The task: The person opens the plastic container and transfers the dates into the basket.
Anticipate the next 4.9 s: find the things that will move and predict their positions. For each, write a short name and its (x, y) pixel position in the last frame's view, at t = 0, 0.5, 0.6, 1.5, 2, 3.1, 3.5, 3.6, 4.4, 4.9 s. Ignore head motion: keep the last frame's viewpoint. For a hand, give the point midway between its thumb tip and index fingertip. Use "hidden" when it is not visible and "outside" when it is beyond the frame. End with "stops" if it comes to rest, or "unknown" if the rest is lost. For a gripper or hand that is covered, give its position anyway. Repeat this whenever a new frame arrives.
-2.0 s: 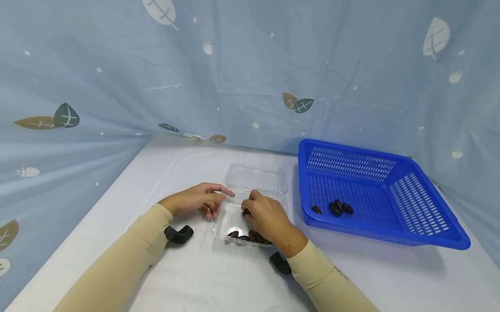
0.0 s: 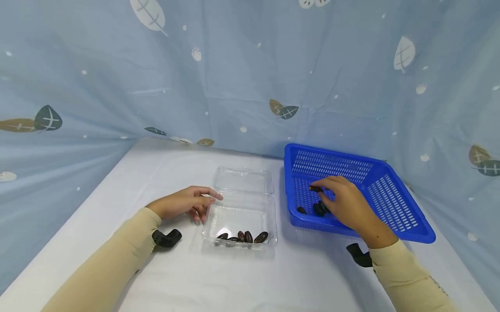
dark brown date: (316, 188) (323, 192) (323, 194) (316, 198) stops
dark brown date: (223, 237) (223, 237) (223, 237) (223, 237) (223, 237) (222, 235) (222, 236) (221, 236) (251, 197) (306, 180)
right hand: (315, 193) (323, 196) (322, 197) (324, 192) (284, 194) (217, 239) (219, 242) (219, 241) (251, 199) (306, 184)

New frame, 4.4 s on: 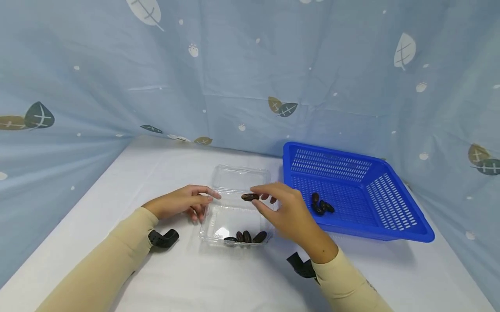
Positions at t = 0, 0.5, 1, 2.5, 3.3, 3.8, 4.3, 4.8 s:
dark brown date: (250, 197) (305, 179) (307, 194) (306, 206) stops
right hand: (250, 199) (306, 184) (309, 196) (248, 211) (223, 233) (224, 240) (224, 241) (224, 233)

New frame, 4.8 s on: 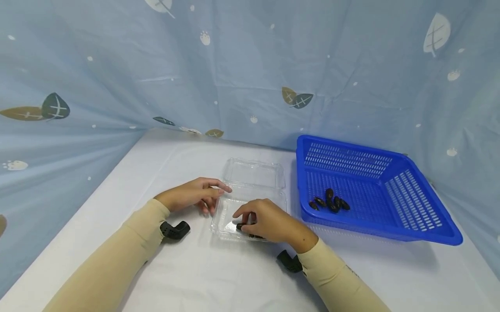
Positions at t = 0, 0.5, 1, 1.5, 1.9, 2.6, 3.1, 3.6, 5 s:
dark brown date: (241, 227) (242, 226) (263, 199) (321, 177) (324, 185) (319, 196) stops
right hand: (234, 227) (237, 228) (259, 202) (319, 179) (322, 188) (321, 193) (311, 186) (255, 217) (246, 237)

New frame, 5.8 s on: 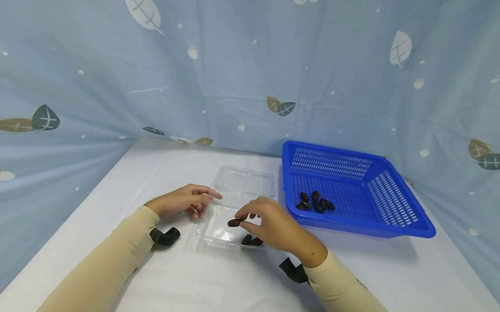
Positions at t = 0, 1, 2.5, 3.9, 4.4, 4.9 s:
dark brown date: (235, 223) (312, 174) hidden (296, 198) stops
right hand: (236, 225) (314, 177) (292, 184) (241, 241) (242, 245) (241, 237)

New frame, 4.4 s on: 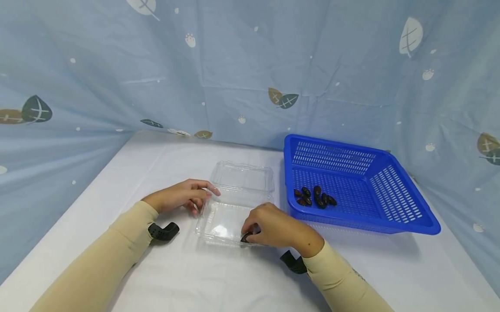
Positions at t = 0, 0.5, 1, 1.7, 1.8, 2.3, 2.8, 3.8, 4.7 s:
dark brown date: (246, 237) (243, 228) (257, 205) (320, 190) (320, 191) (318, 195) stops
right hand: (243, 241) (241, 232) (255, 210) (323, 192) (322, 195) (322, 188) (291, 195) (252, 235) (257, 247)

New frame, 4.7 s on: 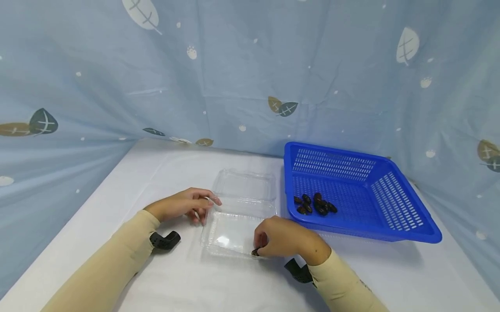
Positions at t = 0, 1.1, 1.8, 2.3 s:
dark brown date: (257, 251) (261, 237) (304, 178) (311, 190)
right hand: (258, 256) (258, 243) (301, 180) (311, 192)

